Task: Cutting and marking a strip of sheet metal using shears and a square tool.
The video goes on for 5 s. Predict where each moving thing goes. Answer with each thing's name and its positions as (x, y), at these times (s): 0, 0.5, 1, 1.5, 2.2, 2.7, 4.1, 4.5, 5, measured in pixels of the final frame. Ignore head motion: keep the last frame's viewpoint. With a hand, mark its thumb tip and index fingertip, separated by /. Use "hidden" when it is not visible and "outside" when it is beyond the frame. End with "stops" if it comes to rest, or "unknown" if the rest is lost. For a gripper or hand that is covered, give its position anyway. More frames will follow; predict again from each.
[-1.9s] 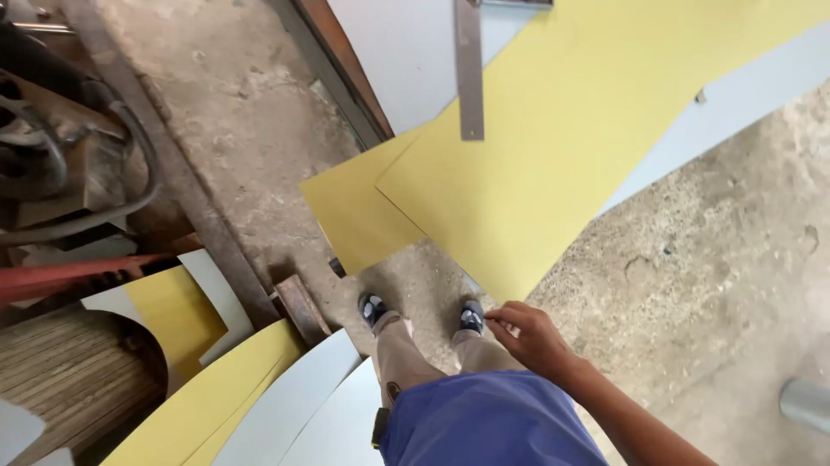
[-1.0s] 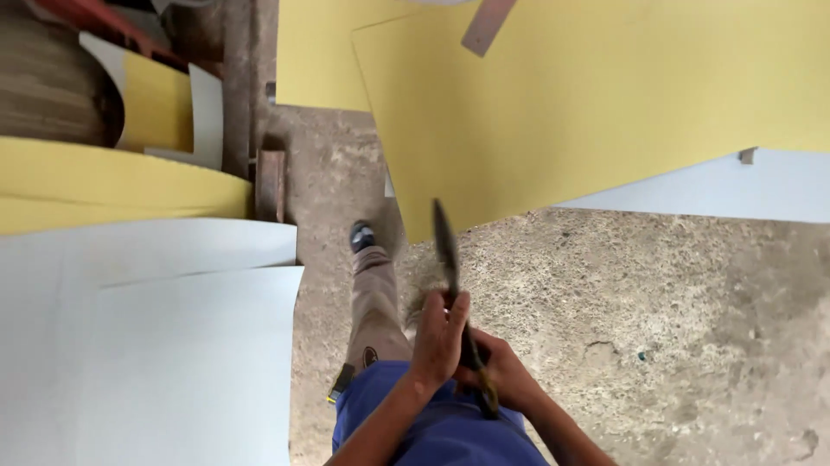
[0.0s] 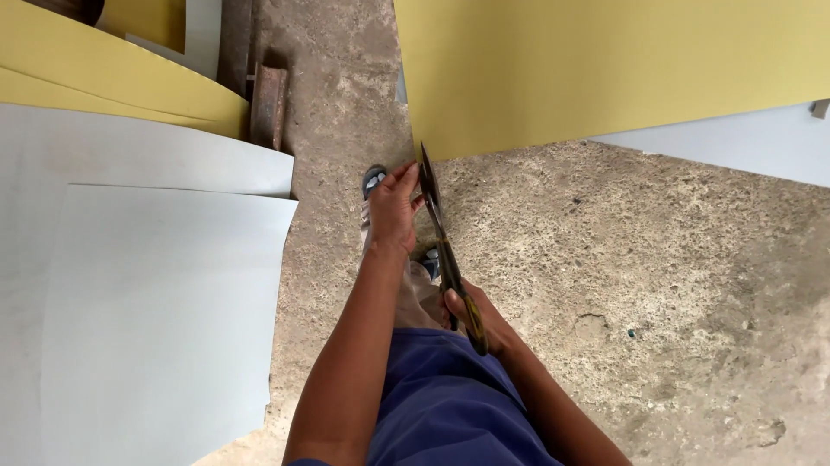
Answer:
metal shears with black handles: (446, 252) (446, 238) (444, 237) (444, 237) (444, 235) (465, 221) (467, 214) (472, 220) (467, 194)
left hand: (413, 171)/(417, 165) (416, 162)/(419, 164) (417, 161)/(419, 165) (417, 162)/(418, 165) (416, 156)/(416, 159) (434, 131)/(429, 120) (436, 125)/(430, 126) (432, 119)/(425, 121) (426, 115)/(422, 120)
right hand: (448, 291)/(441, 301) (451, 278)/(442, 297) (445, 279)/(441, 292) (447, 276)/(441, 291) (437, 275)/(442, 291) (469, 262)/(465, 293) (469, 262)/(464, 286) (471, 274)/(466, 284) (474, 238)/(453, 265)

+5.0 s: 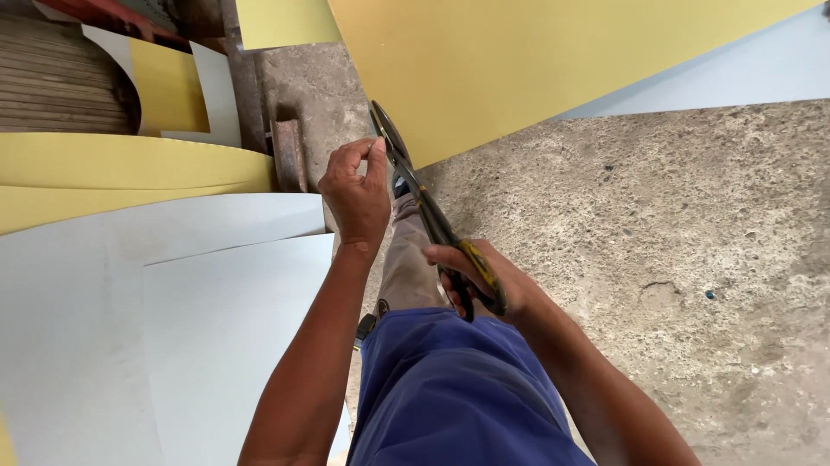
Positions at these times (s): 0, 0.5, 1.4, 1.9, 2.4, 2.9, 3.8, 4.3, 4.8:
metal shears with black handles: (427, 205) (424, 211) (413, 197) (399, 178) (395, 175) (386, 154) (384, 157) (365, 132) (358, 121)
thin metal sliver: hidden hidden (353, 125) (348, 121) (337, 117) (326, 111) (307, 97) (300, 99) (279, 91)
left hand: (380, 143)/(379, 148) (366, 138)/(368, 141) (339, 130)/(348, 132) (333, 130)/(342, 132) (321, 124)/(332, 127) (306, 124)/(317, 126) (285, 118)/(298, 119) (281, 116)/(294, 118) (261, 110)/(275, 112)
right hand: (437, 243)/(433, 273) (427, 256)/(437, 278) (415, 230)/(422, 261) (397, 205)/(403, 238) (392, 206)/(402, 238) (383, 183)/(398, 218) (379, 194)/(400, 206) (358, 156)/(380, 193) (353, 155)/(377, 176)

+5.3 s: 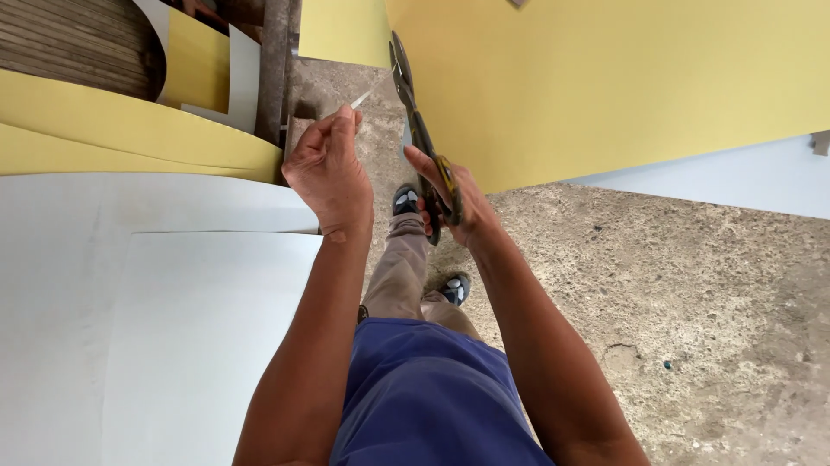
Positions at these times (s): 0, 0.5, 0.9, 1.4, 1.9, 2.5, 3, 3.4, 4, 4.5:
metal shears with black handles: (419, 131) (419, 118) (414, 107) (415, 107) (407, 91) (402, 88) (400, 75) (401, 69) (404, 85) (561, 103)
thin metal sliver: (363, 97) (350, 83) (348, 78) (328, 55) (326, 59) (304, 46) (298, 43) (291, 38) (230, 32) (419, 85)
left hand: (342, 113)/(350, 111) (329, 103)/(340, 100) (325, 96)/(334, 94) (298, 80)/(308, 76) (299, 82)/(309, 82) (270, 73)/(281, 70) (267, 75)/(277, 72) (255, 67)/(266, 68) (193, 38)/(211, 52) (376, 82)/(385, 85)
right hand: (414, 147)/(419, 180) (406, 148)/(419, 172) (400, 126)/(412, 159) (407, 142)/(421, 156) (399, 107)/(408, 142) (390, 122)/(404, 139) (390, 99)/(400, 121) (390, 99)/(404, 121) (403, 113)/(419, 128) (579, 137)/(597, 127)

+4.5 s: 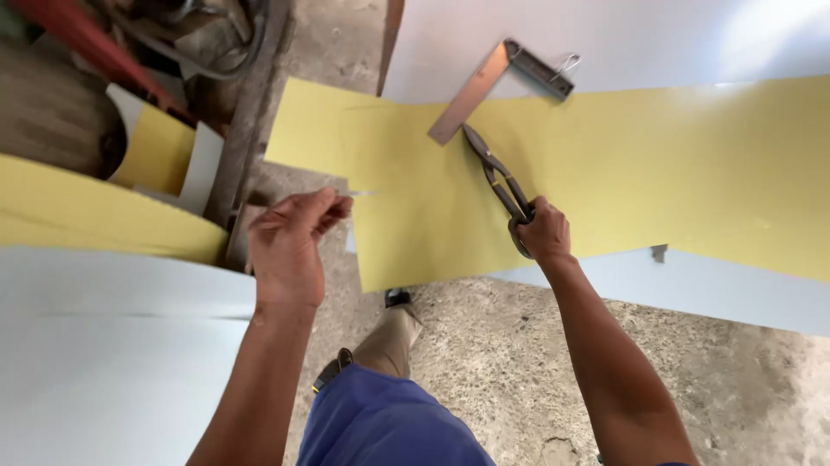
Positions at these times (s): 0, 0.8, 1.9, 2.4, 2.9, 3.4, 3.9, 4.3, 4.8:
metal shears with black handles: (499, 185) (550, 222) (475, 219) (518, 220) (695, 259) (734, 300) (734, 300) (734, 300) (704, 326)
steel try square: (498, 67) (498, 67) (498, 67) (498, 67) (498, 67) (478, 80) (482, 42) (516, 44) (516, 44)
looped wire scriber: (567, 65) (567, 65) (567, 65) (567, 65) (567, 65) (567, 65) (566, 52) (586, 70) (611, 92)
thin metal sliver: (357, 194) (533, 205) hidden hidden hidden hidden hidden hidden hidden
left hand: (317, 192)/(325, 194) (485, 181)/(486, 183) unknown
right hand: (515, 216)/(530, 208) (571, 243)/(568, 246) (480, 253)/(495, 227) (519, 250)/(541, 234) (671, 275)/(689, 285) (683, 282)/(718, 295) (527, 121)/(517, 103) (710, 272)/(714, 265) (679, 330)/(689, 362)

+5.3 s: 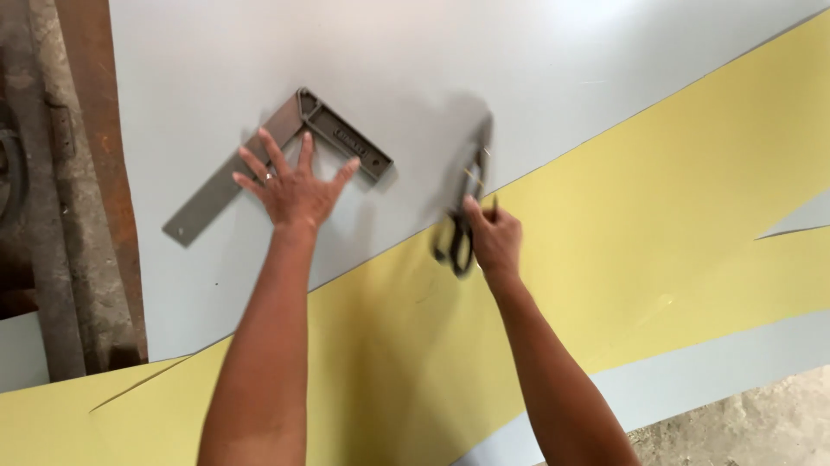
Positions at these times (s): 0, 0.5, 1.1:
metal shears with black handles: (469, 192) (387, 104) (387, 104)
steel try square: (283, 127) (247, 67) (247, 67)
looped wire scriber: (495, 207) (635, 333) (574, 338)
wide yellow metal sheet: (558, 278) (558, 278) (579, 288)
left hand: (355, 171)/(295, 132) (436, 371)/(404, 335) (496, 374)/(488, 339)
right hand: (467, 206)/(472, 227) (596, 328)/(603, 325) (538, 339)/(546, 340)

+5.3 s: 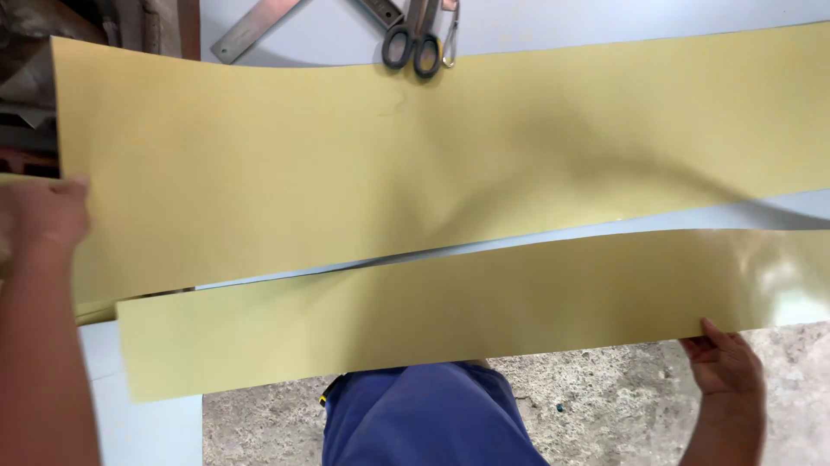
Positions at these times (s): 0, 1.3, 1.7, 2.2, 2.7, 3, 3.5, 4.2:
wide yellow metal sheet: (460, 149) (471, 102) stops
narrow yellow metal strip: (473, 308) (414, 230) (395, 200) (395, 174) (381, 166) (393, 197) (402, 225) (389, 195)
left hand: (81, 169)/(75, 186) (25, 222)/(23, 242) (10, 215)/(13, 239) (120, 195)/(120, 208) (134, 233)/(137, 244) (131, 263)/(133, 267) (146, 240)/(150, 240) (129, 267)/(138, 268)
right hand: (707, 318)/(705, 309) (627, 232)/(623, 233) (634, 202)/(636, 204) (410, 203)/(451, 172) (368, 193)/(413, 158) (360, 209)/(400, 174) (384, 239)/(419, 208) (421, 214)/(474, 172)

